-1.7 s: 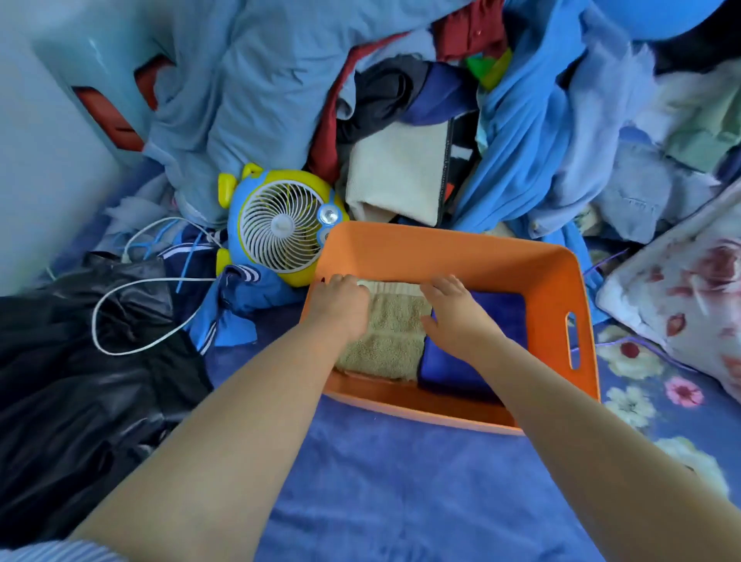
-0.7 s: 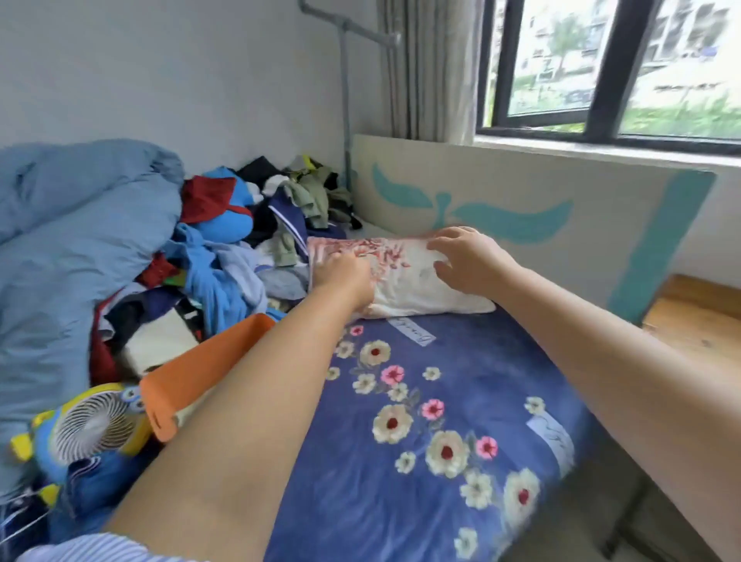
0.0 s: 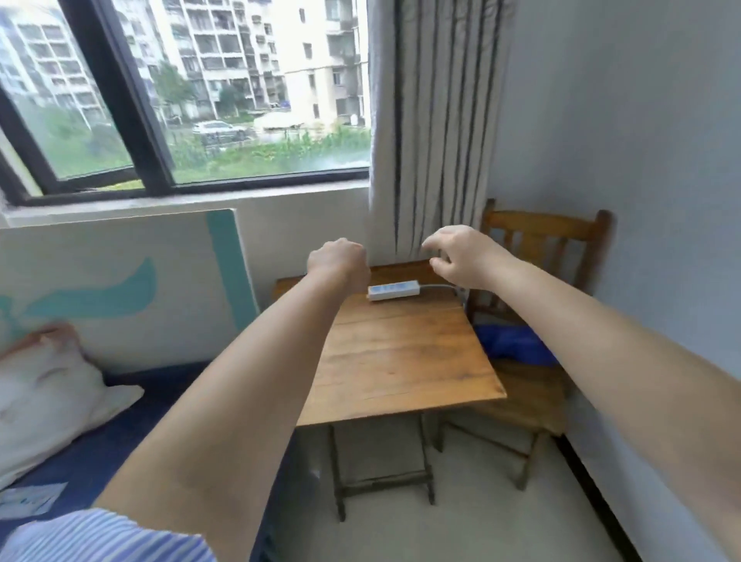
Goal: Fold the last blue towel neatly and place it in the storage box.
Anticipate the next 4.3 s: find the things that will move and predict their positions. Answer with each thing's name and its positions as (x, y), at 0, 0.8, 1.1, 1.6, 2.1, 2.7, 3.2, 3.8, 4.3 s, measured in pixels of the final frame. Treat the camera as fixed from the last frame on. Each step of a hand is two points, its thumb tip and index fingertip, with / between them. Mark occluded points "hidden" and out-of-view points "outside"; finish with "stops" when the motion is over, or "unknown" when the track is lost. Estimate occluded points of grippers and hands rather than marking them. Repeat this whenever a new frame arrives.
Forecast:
bright blue towel: (513, 344) (513, 344) (513, 344) (513, 344) (509, 333) (500, 253) (404, 215) (341, 308) (335, 338)
left hand: (354, 264)/(354, 266) (510, 244)/(505, 248) (507, 286)/(504, 291) (499, 349)/(490, 349) (502, 333)/(498, 337) (470, 216)/(473, 221) (352, 168)/(354, 175) (287, 279)/(291, 284) (287, 341)/(280, 347)
right hand: (431, 255)/(423, 242) (571, 251)/(566, 248) (556, 288)/(552, 288) (531, 345)/(531, 337) (543, 337)/(542, 339) (524, 221)/(520, 221) (421, 168)/(417, 172) (345, 248)/(344, 253) (353, 305)/(354, 312)

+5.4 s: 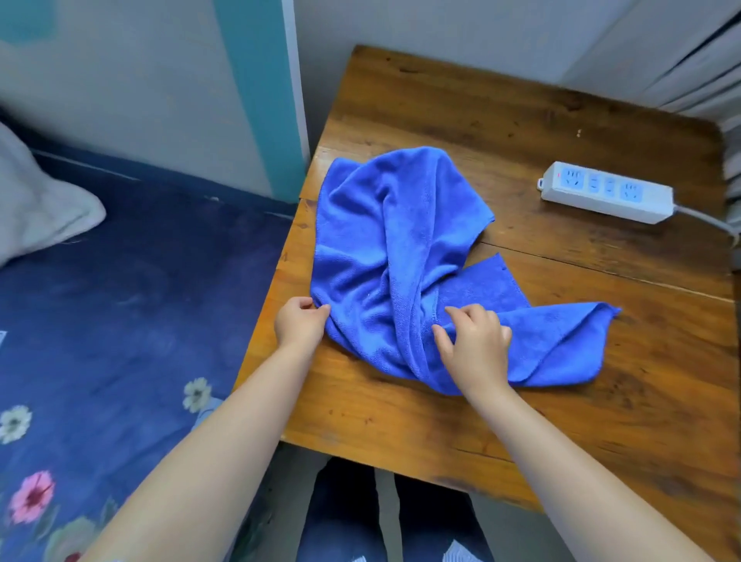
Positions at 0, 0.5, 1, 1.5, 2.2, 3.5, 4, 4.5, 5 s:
bright blue towel: (415, 278) (429, 282) (528, 167) outside (437, 269) (428, 318) (436, 316) (419, 329) (413, 325)
left hand: (325, 302)/(310, 298) (301, 279)/(309, 274) outside outside (287, 324)/(291, 334) (398, 189)/(402, 173) (345, 230)/(343, 233) (343, 246)/(344, 243) (319, 241)/(322, 241)
right hand: (438, 330)/(446, 321) (538, 271)/(530, 274) outside outside (557, 374)/(547, 383) (495, 223)/(485, 217) (512, 262)/(520, 260) (451, 279)/(431, 258) (495, 299)/(493, 286)

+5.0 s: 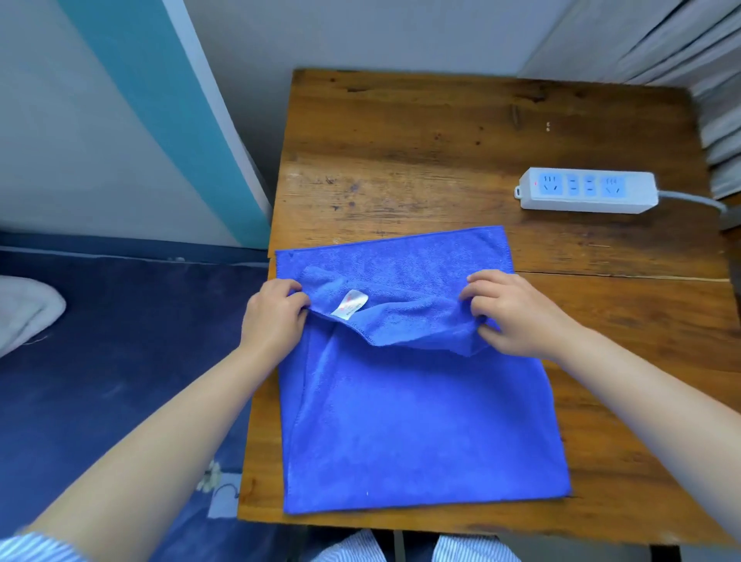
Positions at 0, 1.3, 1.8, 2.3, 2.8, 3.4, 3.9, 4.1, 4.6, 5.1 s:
bright blue towel: (415, 382) (413, 366) (416, 372) (419, 371) (420, 384) (462, 226) hidden outside (498, 117) outside
left hand: (299, 305)/(301, 302) (295, 274)/(285, 273) (295, 267)/(289, 270) (316, 285)/(310, 290) (285, 270)/(279, 278) (250, 26)/(290, 6) unknown
right hand: (495, 339)/(491, 330) (497, 239)/(490, 243) (508, 239)/(505, 243) (506, 261)/(502, 265) (521, 265)/(518, 270) outside unknown

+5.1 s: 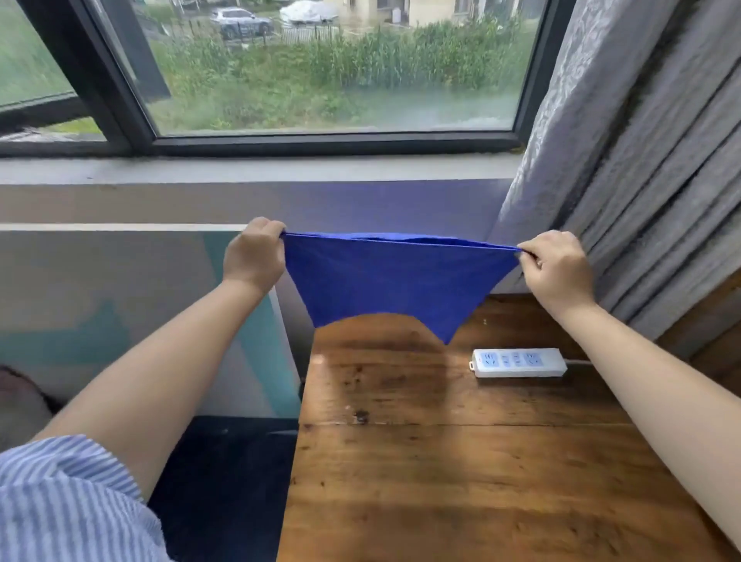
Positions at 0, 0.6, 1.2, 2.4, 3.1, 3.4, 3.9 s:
bright blue towel: (394, 278) (395, 425) (395, 471) (394, 481) (392, 472) (393, 467) (391, 477)
left hand: (272, 234)/(278, 231) (289, 505)/(293, 505) outside (380, 417)/(373, 391) (344, 380)/(334, 382) (339, 370)/(329, 373) (363, 396)/(362, 383)
right hand: (528, 250)/(524, 249) outside/(526, 551) outside (422, 410)/(423, 386) (453, 387)/(457, 380) (469, 372)/(465, 370) (393, 406)/(391, 384)

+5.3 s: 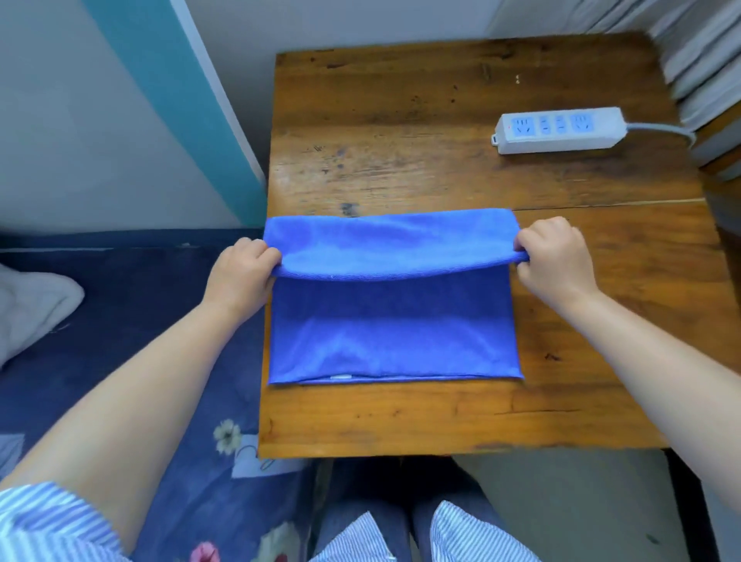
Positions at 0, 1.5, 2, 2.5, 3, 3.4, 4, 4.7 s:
bright blue towel: (394, 295) (399, 323) (399, 323) (401, 324) (457, 366) (465, 365) (418, 406) (394, 417)
left hand: (265, 266)/(268, 272) (367, 346)/(351, 307) (416, 295)/(404, 258) (406, 296)/(401, 257) (459, 286)/(445, 280) (473, 269)/(503, 262) (341, 345)/(362, 350) (380, 399)/(375, 370)
right hand: (541, 263)/(530, 255) (430, 366)/(430, 329) (491, 342)/(532, 317) (499, 351)/(505, 352) (570, 327)/(562, 314) (564, 367)/(549, 350) (414, 477)/(402, 466) (434, 359)/(422, 340)

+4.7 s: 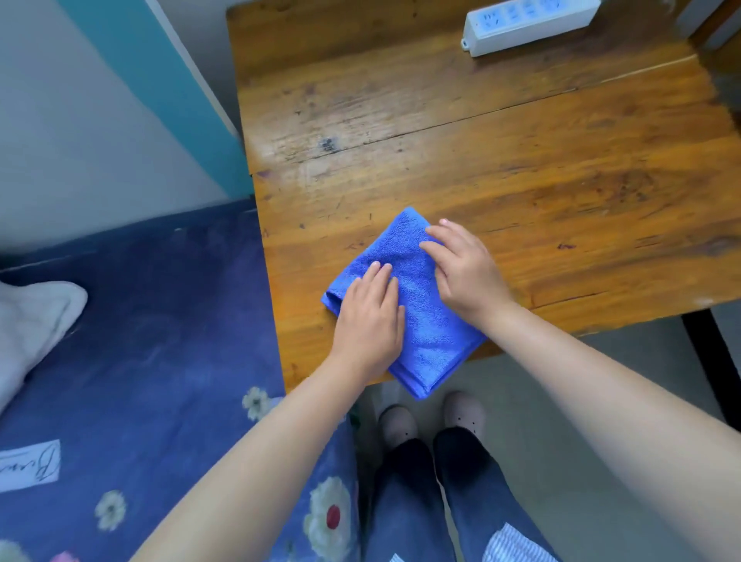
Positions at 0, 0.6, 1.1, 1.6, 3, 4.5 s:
bright blue towel: (411, 301) (411, 301) (414, 310) outside outside outside
left hand: (396, 313)/(385, 288) (408, 337)/(403, 315) (415, 416)/(419, 383) outside outside outside
right hand: (442, 260)/(427, 246) (512, 320)/(482, 297) (503, 306)/(470, 297) (286, 453)/(239, 440) outside outside

